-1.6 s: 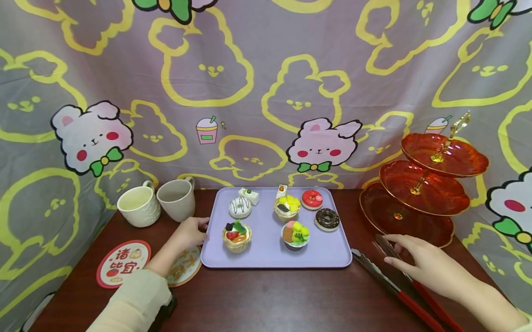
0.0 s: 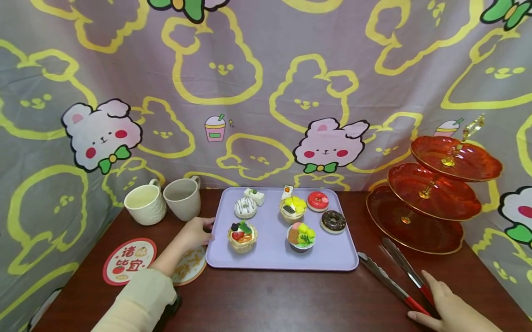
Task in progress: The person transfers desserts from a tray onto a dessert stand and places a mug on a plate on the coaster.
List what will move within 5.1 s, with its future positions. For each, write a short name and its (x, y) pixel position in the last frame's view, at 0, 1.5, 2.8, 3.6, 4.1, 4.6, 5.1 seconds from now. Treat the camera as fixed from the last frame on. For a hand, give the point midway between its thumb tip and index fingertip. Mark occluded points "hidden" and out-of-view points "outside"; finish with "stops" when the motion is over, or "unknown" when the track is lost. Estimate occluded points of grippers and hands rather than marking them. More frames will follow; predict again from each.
metal tongs with red handles: (409, 290) (412, 285) (387, 260) (363, 253) (352, 256) (344, 255) (340, 253)
right hand: (416, 296) (419, 295) (400, 272) (373, 262) (362, 263) (354, 262) (349, 262)

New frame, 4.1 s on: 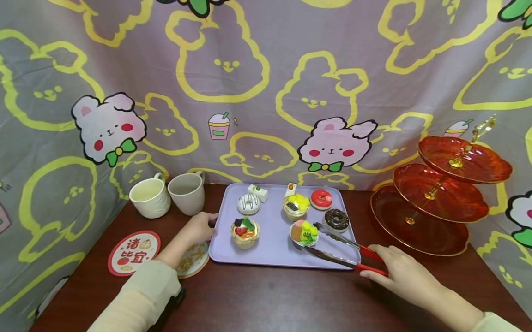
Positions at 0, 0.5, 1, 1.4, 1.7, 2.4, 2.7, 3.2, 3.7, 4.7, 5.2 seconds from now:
metal tongs with red handles: (354, 255) (346, 254) (342, 252) (342, 252) (343, 254) (352, 246) (359, 244) (380, 239) (397, 234) (418, 230) (418, 229)
cupcake with green, yellow and pink fruit topping: (304, 234) (304, 234) (304, 234) (304, 233) (304, 234) (312, 225) (320, 220) (340, 211) (359, 206) (388, 203) (390, 203)
right hand: (365, 263) (356, 262) (351, 261) (352, 260) (352, 262) (361, 254) (370, 251) (391, 248) (408, 243) (436, 243) (436, 241)

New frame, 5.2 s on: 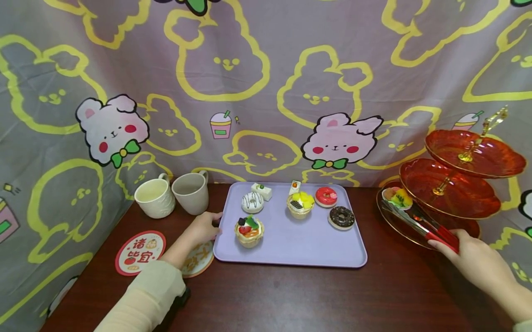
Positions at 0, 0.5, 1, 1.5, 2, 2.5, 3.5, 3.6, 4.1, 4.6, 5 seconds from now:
metal tongs with red handles: (426, 226) (424, 225) (425, 225) (427, 225) (429, 226) (431, 228) (444, 240) (447, 244) (422, 247) (384, 234) (360, 227)
right hand: (445, 239) (442, 238) (443, 237) (446, 238) (449, 239) (454, 245) (468, 255) (470, 258) (447, 263) (402, 248) (377, 237)

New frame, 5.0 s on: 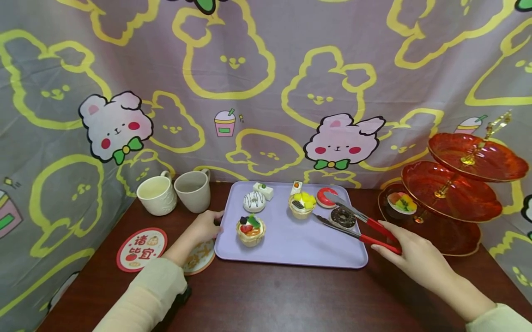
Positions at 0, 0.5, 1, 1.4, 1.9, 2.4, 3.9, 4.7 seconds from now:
metal tongs with red handles: (362, 228) (355, 226) (349, 227) (340, 226) (335, 224) (333, 222) (339, 225) (358, 231)
tart with yellow fruit and chocolate piece: (302, 204) (302, 204) (302, 204) (302, 204) (302, 204) (299, 203) (302, 203) (320, 207)
right hand: (378, 237) (371, 238) (363, 238) (354, 237) (348, 233) (347, 233) (353, 234) (375, 244)

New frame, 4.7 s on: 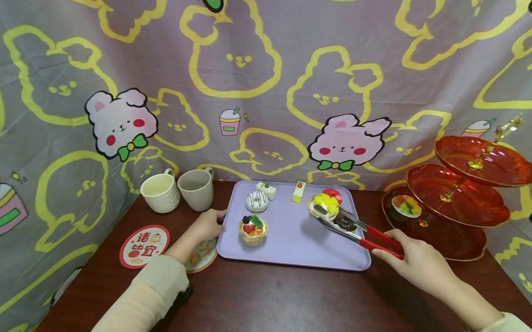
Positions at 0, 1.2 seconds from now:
metal tongs with red handles: (362, 233) (411, 244)
tart with yellow fruit and chocolate piece: (323, 207) (371, 209)
right hand: (379, 246) (433, 259)

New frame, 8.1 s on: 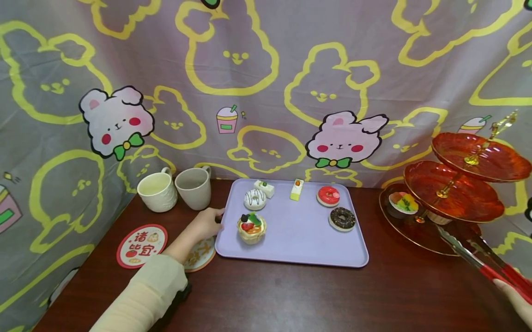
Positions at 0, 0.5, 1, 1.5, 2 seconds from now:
metal tongs with red handles: hidden hidden hidden (389, 238) (352, 237)

